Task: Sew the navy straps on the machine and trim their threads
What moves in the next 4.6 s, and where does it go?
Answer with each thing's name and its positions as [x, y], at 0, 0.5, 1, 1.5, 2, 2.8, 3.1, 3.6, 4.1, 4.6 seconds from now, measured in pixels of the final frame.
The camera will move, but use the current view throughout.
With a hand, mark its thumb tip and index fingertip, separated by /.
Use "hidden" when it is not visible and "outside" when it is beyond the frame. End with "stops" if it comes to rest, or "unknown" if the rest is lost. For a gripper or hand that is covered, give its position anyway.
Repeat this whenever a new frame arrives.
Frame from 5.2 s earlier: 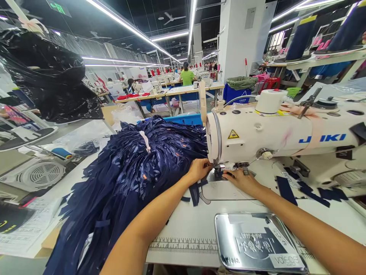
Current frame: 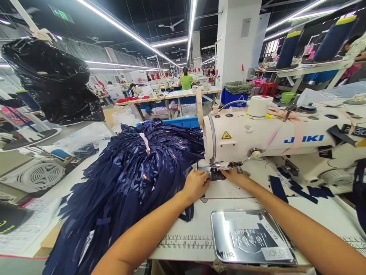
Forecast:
left hand: [207, 181]/[209, 181] [207, 181]/[210, 181] [207, 180]/[210, 180] [207, 181]/[210, 182] [212, 181]/[213, 180] [216, 170]/[217, 170] [215, 172]/[216, 172] [210, 172]/[211, 171] stops
right hand: [221, 168]/[216, 165] [225, 169]/[218, 168] [222, 168]/[217, 166] [219, 166]/[213, 164] [215, 166]/[214, 165] [267, 178]/[264, 179] [245, 172]/[247, 171] [228, 172]/[229, 178] [223, 169]/[221, 171] [226, 170]/[220, 173]

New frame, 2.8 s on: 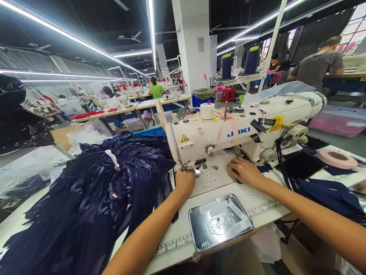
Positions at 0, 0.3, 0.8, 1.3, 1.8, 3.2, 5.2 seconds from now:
left hand: [190, 173]/[191, 172] [189, 175]/[191, 175] [185, 176]/[187, 175] [184, 175]/[187, 175] [184, 174]/[186, 175] [192, 192]/[194, 196] [175, 166]/[178, 163]
right hand: [230, 170]/[228, 171] [214, 169]/[216, 168] [200, 172]/[202, 177] [196, 171]/[195, 173] [198, 170]/[194, 174] [208, 168]/[210, 168] [207, 170]/[205, 170]

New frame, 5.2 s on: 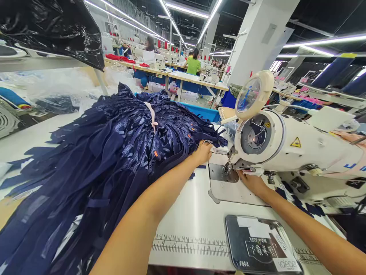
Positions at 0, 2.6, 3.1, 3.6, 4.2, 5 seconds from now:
left hand: [209, 153]/[212, 152] [224, 171]/[226, 173] [223, 171]/[226, 174] [223, 173]/[225, 173] [223, 172]/[224, 174] [224, 176]/[223, 175]

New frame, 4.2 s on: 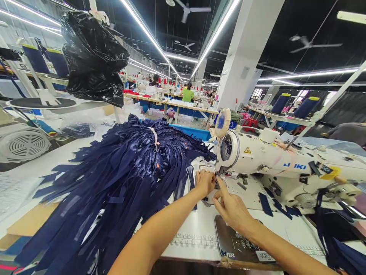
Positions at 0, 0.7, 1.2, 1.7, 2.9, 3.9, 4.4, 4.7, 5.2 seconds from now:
left hand: [213, 180]/[215, 182] [214, 183]/[213, 183] [211, 181]/[212, 183] [209, 176]/[212, 178] [214, 178]/[212, 176] [204, 171]/[208, 172] [211, 176]/[213, 176] stops
right hand: [217, 200]/[211, 183] [207, 185]/[217, 169] [206, 175]/[212, 167] [207, 167]/[212, 165] [203, 184]/[204, 174] [231, 186]/[224, 186] [222, 183]/[220, 182] [219, 182]/[217, 184] [224, 180]/[224, 184]

